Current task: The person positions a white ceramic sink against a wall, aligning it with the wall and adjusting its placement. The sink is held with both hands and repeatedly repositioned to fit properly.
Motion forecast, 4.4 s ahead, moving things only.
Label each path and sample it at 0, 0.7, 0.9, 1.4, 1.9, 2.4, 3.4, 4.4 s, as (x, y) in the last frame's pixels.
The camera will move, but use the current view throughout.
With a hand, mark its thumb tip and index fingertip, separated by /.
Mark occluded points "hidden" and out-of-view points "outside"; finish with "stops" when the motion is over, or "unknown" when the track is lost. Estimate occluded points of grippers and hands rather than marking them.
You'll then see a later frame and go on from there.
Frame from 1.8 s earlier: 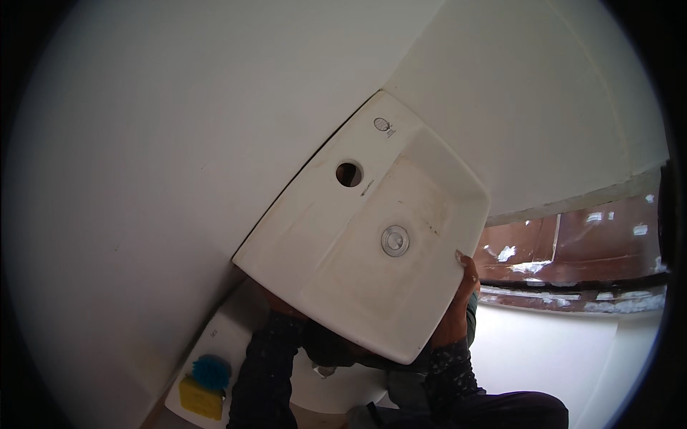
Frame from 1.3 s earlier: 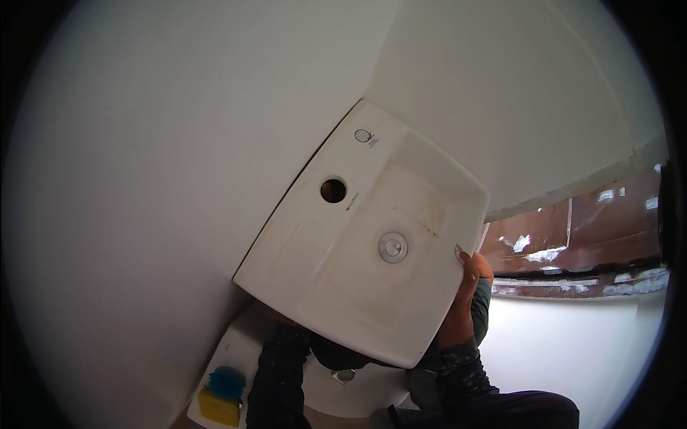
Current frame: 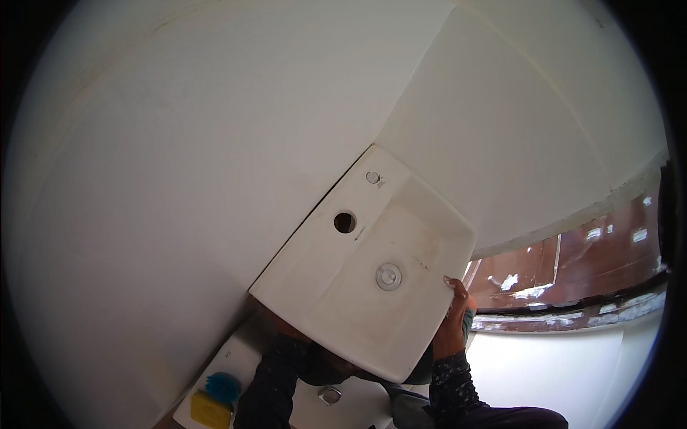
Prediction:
right hand: (452, 292)/(444, 283) (453, 293)/(448, 280) (458, 287)/(448, 272) (458, 277)/(442, 266) (457, 278)/(441, 267) (458, 273)/(443, 263) (459, 273)/(443, 264) (461, 277)/(446, 270)

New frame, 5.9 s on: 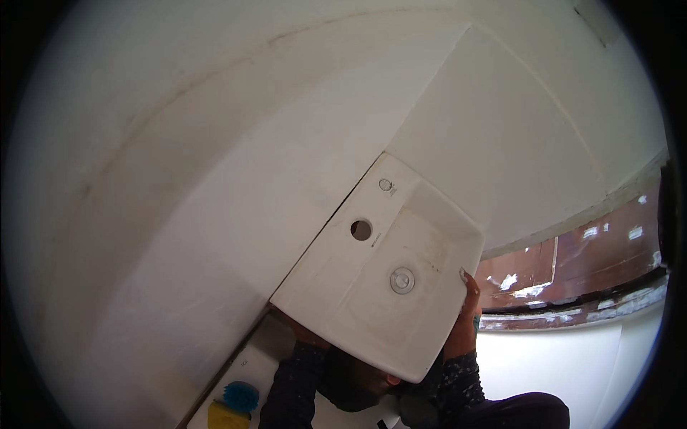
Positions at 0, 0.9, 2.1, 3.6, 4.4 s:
left hand: (277, 308)/(300, 282) (330, 312)/(309, 284) (285, 309)/(305, 285) (271, 307)/(296, 281) unknown
right hand: (464, 277)/(452, 271) (465, 276)/(447, 268) (463, 276)/(448, 268) (457, 276)/(438, 266) (451, 278)/(432, 269)

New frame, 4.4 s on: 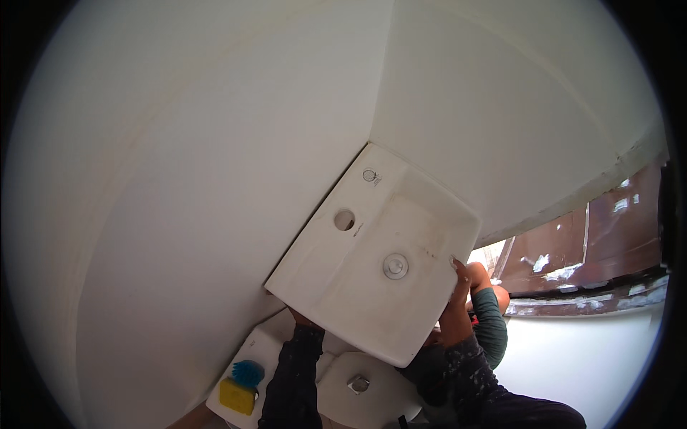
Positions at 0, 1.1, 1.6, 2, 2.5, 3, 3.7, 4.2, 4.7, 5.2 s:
white ceramic sink: (376, 254) (357, 252) (377, 247) (380, 244) (374, 247) stops
right hand: (456, 263)/(439, 254) (422, 261)/(422, 249) (448, 246)/(429, 236) (448, 244)/(426, 235) (442, 243)/(422, 233) (444, 249)/(422, 239) stops

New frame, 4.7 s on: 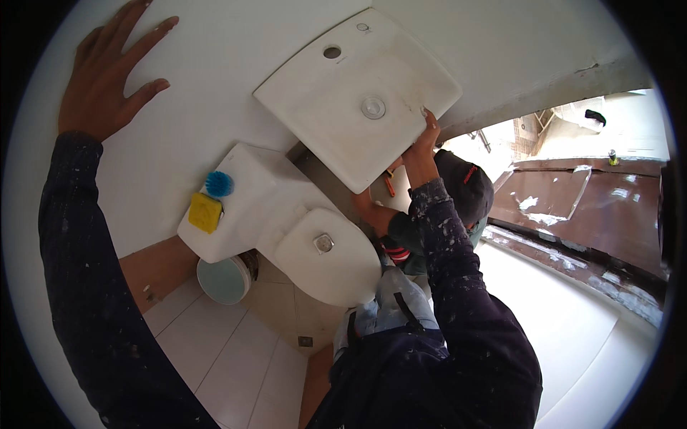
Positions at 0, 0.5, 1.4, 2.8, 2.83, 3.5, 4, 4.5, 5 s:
left hand: (154, 73)/(173, 20) (151, 81)/(152, 31) (276, 105)/(300, 91) (277, 111)/(297, 98) (277, 111)/(297, 97) (280, 108)/(299, 97) (279, 107)/(302, 94) (282, 108)/(298, 99) (276, 109)/(298, 95)
right hand: (423, 109)/(412, 100) (426, 111)/(413, 103) (443, 121)/(432, 113) (448, 129)/(434, 123) (448, 128)/(435, 122) (444, 122)/(431, 111) (454, 140)/(441, 125) (448, 134)/(437, 121) (449, 135)/(439, 124)

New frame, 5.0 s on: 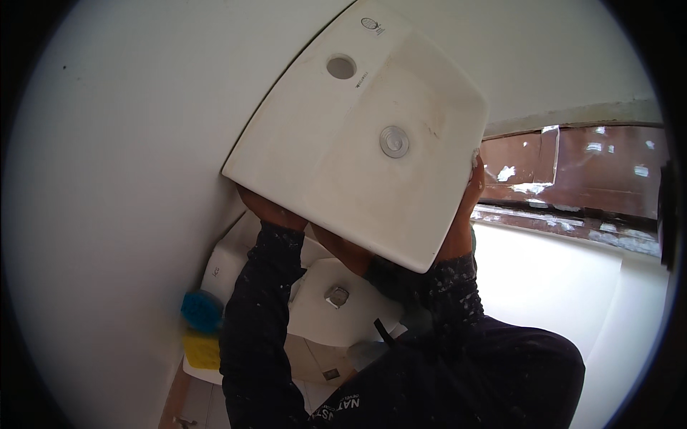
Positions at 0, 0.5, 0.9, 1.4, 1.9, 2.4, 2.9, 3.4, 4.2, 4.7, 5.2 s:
left hand: (240, 171)/(264, 142) (257, 173)/(267, 150) (255, 167)/(269, 147) (244, 166)/(267, 138) (244, 164)/(269, 135) (244, 166)/(266, 138) (248, 165)/(269, 138) (248, 162)/(268, 137) (249, 165)/(269, 136) (244, 163)/(264, 134) (248, 160)/(270, 132)

